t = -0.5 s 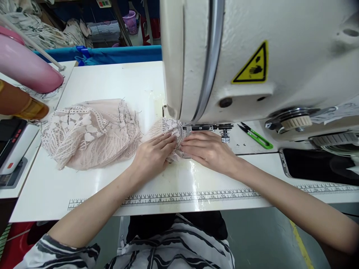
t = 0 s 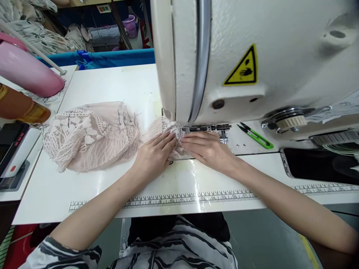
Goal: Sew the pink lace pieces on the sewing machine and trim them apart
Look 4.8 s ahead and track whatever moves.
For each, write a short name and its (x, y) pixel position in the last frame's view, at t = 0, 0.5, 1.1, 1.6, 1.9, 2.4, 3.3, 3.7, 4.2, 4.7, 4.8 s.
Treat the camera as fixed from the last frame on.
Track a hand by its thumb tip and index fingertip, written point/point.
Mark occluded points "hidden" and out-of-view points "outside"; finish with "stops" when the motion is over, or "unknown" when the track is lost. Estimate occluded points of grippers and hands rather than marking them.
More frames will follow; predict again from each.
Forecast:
pink lace piece: (166, 133) (167, 132) (166, 130) (164, 130) (162, 129) (162, 127) (163, 126) stops
left hand: (168, 149)/(178, 139) (176, 154)/(181, 139) (178, 151)/(183, 136) (173, 151)/(184, 143) (171, 149)/(181, 139) (175, 149)/(183, 137) (171, 147)/(181, 135) (173, 146)/(183, 138) (169, 146)/(181, 138) (171, 148)/(181, 136) (172, 149)/(182, 135)
right hand: (187, 145)/(181, 146) (194, 142)/(184, 141) (193, 138)/(186, 136) (194, 140)/(186, 139) (190, 141)/(183, 140) (185, 145)/(182, 145) (184, 144)/(180, 145) (182, 147)/(180, 147) (183, 148)/(177, 150) (184, 147)/(179, 148) (186, 145)/(180, 148)

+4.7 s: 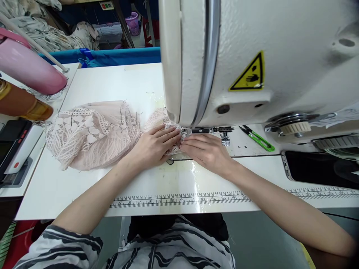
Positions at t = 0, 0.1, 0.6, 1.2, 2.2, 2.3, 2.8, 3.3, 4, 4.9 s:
right hand: (185, 147)/(180, 148) (186, 146)/(181, 148) (191, 143)/(183, 147) (196, 141)/(190, 140) (196, 140)/(189, 139) (196, 139)/(188, 140) (189, 143)/(183, 145) (188, 146)/(181, 149) (191, 144)/(183, 145) (196, 135)/(191, 137)

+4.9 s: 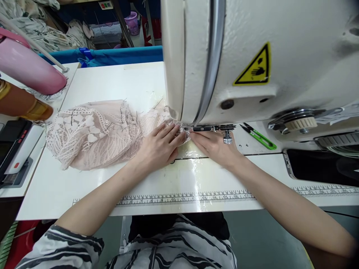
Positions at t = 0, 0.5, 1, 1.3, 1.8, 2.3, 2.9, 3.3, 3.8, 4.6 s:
pink lace piece: (162, 121) (160, 121) (157, 120) (157, 120) (158, 120) (159, 121) (161, 119) (166, 114) (166, 115) (169, 156)
green thread snips: (260, 137) (260, 137) (260, 137) (260, 137) (260, 137) (260, 137) (260, 137) (255, 137) (249, 138) (245, 153)
left hand: (178, 145)/(185, 133) (177, 147)/(187, 137) (175, 142)/(181, 135) (176, 143)/(182, 133) (177, 145)/(181, 133) (179, 145)/(183, 133) (178, 143)/(182, 129) (170, 135)/(170, 123) (153, 106)/(150, 105) (165, 197)/(169, 202)
right hand: (197, 134)/(192, 136) (197, 143)/(188, 141) (187, 150)/(182, 140) (187, 148)/(183, 138) (188, 145)/(185, 134) (188, 145)/(186, 134) (191, 143)/(187, 132) (228, 133)/(228, 130) (262, 150)/(242, 140) (253, 154)/(244, 143)

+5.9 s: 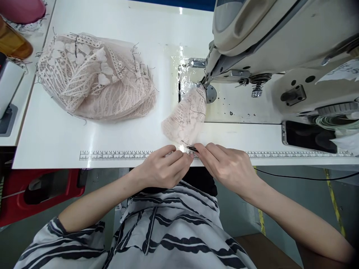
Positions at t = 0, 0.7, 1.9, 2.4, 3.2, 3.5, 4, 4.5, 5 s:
pink lace piece: (186, 117) (186, 117) (187, 117) (185, 101) (179, 71) stops
pink lace piece: (73, 72) (73, 72) (73, 72) (73, 72) (83, 79) (84, 77) (203, 131) (193, 138) (192, 133)
green thread snips: (197, 150) (204, 150) (258, 111) (259, 110) (263, 107) stops
left hand: (189, 162)/(190, 162) (192, 165)/(193, 166) (229, 187)/(233, 180) unknown
right hand: (210, 149)/(199, 148) (213, 148)/(206, 144) (252, 107)/(253, 102) (261, 109)/(257, 106) (248, 109)/(248, 103) (254, 116)/(256, 110) (240, 118)/(222, 115) (214, 116)/(218, 113) (220, 110)/(221, 107)

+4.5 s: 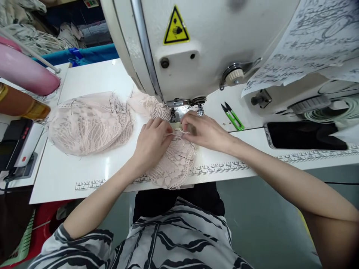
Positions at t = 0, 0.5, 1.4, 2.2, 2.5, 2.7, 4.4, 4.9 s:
pink lace piece: (173, 157) (170, 152) (168, 144) (164, 139) (164, 138) (164, 138) (167, 128) (165, 126)
left hand: (170, 133)/(170, 133) (172, 126)/(170, 124) (168, 131)/(174, 120) (164, 128)/(172, 117) (165, 128)/(174, 118) (164, 128)/(173, 118) (162, 126)/(169, 128) (165, 130)/(175, 122)
right hand: (183, 135)/(185, 131) (186, 128)/(187, 126) (181, 122)/(175, 123) (182, 124)/(178, 121) stops

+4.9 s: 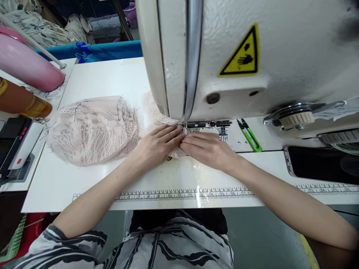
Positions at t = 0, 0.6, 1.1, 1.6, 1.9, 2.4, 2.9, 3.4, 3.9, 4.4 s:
pink lace piece: (173, 137) (172, 138) (171, 136) (172, 135) (172, 134) (171, 133) (167, 130) (165, 128) stops
left hand: (175, 144)/(185, 135) (168, 140)/(183, 132) (171, 142)/(182, 130) (175, 144)/(181, 129) (177, 145)/(182, 129) (178, 143)/(183, 129) (172, 143)/(182, 135) (170, 142)/(180, 132) (173, 143)/(181, 130) (173, 143)/(180, 130)
right hand: (186, 147)/(181, 150) (185, 144)/(179, 148) (186, 143)/(180, 145) (194, 138)/(187, 141) (195, 137)/(189, 136) (197, 133)/(189, 132) unknown

